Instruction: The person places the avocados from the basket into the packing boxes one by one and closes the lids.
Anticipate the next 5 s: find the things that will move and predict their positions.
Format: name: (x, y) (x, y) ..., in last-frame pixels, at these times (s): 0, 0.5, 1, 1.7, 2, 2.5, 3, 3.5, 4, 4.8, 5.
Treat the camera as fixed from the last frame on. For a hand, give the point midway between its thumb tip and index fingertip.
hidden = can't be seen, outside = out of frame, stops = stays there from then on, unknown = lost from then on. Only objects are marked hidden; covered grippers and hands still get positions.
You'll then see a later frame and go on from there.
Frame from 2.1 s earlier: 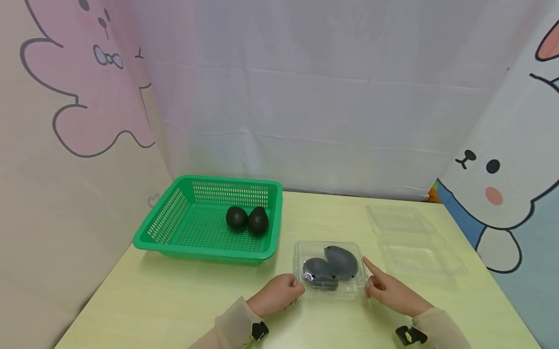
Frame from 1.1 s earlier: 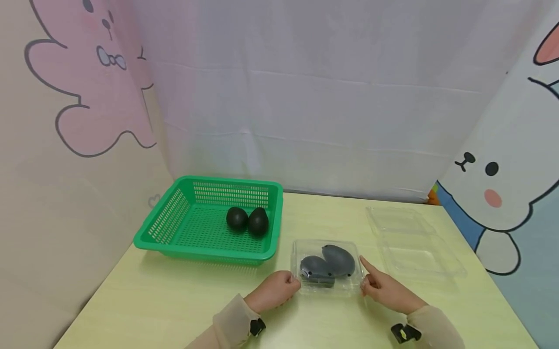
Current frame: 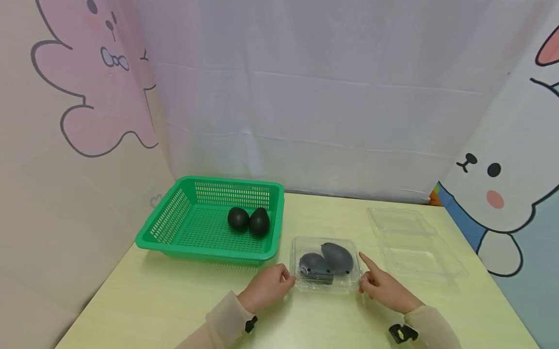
open clear plastic clamshell box: (413, 242) (413, 242) (413, 242) (413, 242) (413, 242) (413, 242) (413, 242) (413, 242) (412, 243) (407, 246) (403, 249)
left hand: (291, 282) (276, 261) (241, 236) (166, 207) (162, 213) (154, 214) stops
right hand: (356, 264) (356, 264) (356, 265) (356, 266) (356, 266) (356, 265) (359, 265) (431, 237) (450, 251) (445, 268) (441, 271)

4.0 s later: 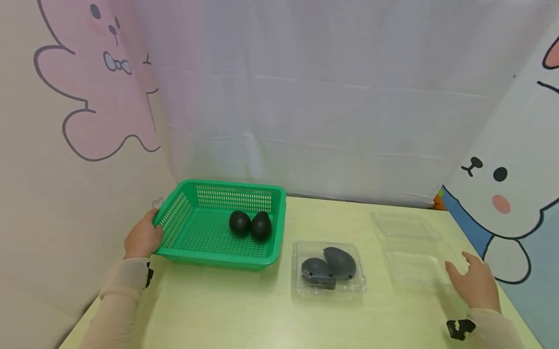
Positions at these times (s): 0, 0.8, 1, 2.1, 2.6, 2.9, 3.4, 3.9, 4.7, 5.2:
open clear plastic clamshell box: (417, 248) (412, 252) (407, 255) (402, 258) stops
right hand: (455, 257) (451, 274) (447, 277) (440, 275) (433, 264) (418, 258) (387, 242) (362, 234) (321, 223) (301, 218)

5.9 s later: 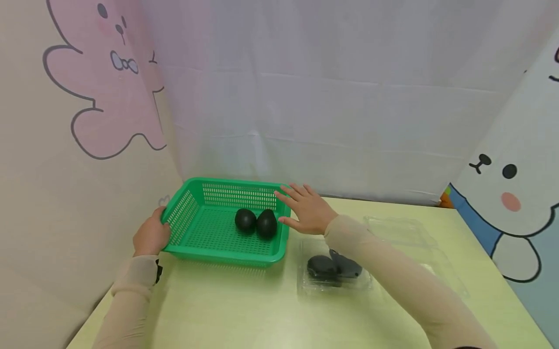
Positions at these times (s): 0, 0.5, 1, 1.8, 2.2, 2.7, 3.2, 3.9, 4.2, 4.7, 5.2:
dark avocado: (245, 220) (245, 220) (245, 220) (245, 220) (245, 220) (239, 221) (238, 224) (234, 231) (231, 228) (229, 219) (233, 209)
right hand: (276, 206) (261, 198) unknown

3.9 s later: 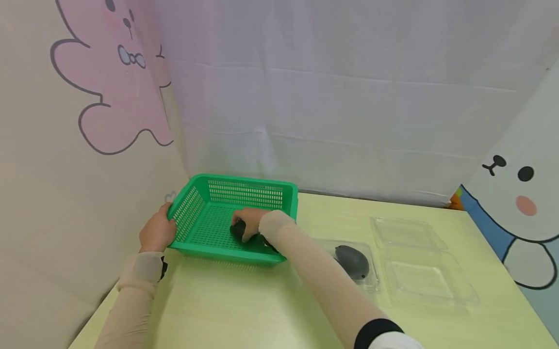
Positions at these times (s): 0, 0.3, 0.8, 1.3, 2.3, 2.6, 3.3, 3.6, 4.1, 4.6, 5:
dark avocado: (239, 230) (237, 227) (235, 218) (239, 207) (248, 204) (252, 206) (278, 202) (290, 201) (309, 205) (331, 208) (348, 211)
right hand: (235, 233) (231, 229) (231, 219) (236, 209) (244, 205) (249, 207) (274, 204) (286, 203) (306, 207) (326, 211) (343, 213)

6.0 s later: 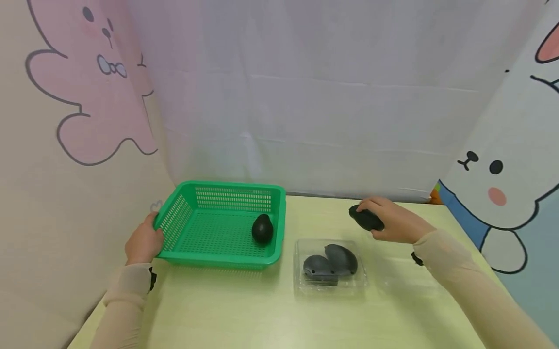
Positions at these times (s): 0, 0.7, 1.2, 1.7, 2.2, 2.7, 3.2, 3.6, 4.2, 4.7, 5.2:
dark avocado: (367, 218) (389, 234) (395, 247) (392, 257) (391, 263) (391, 267) stops
right hand: (362, 221) (384, 235) (391, 248) (388, 260) (385, 266) (384, 271) (385, 272) (383, 266) (380, 248) unknown

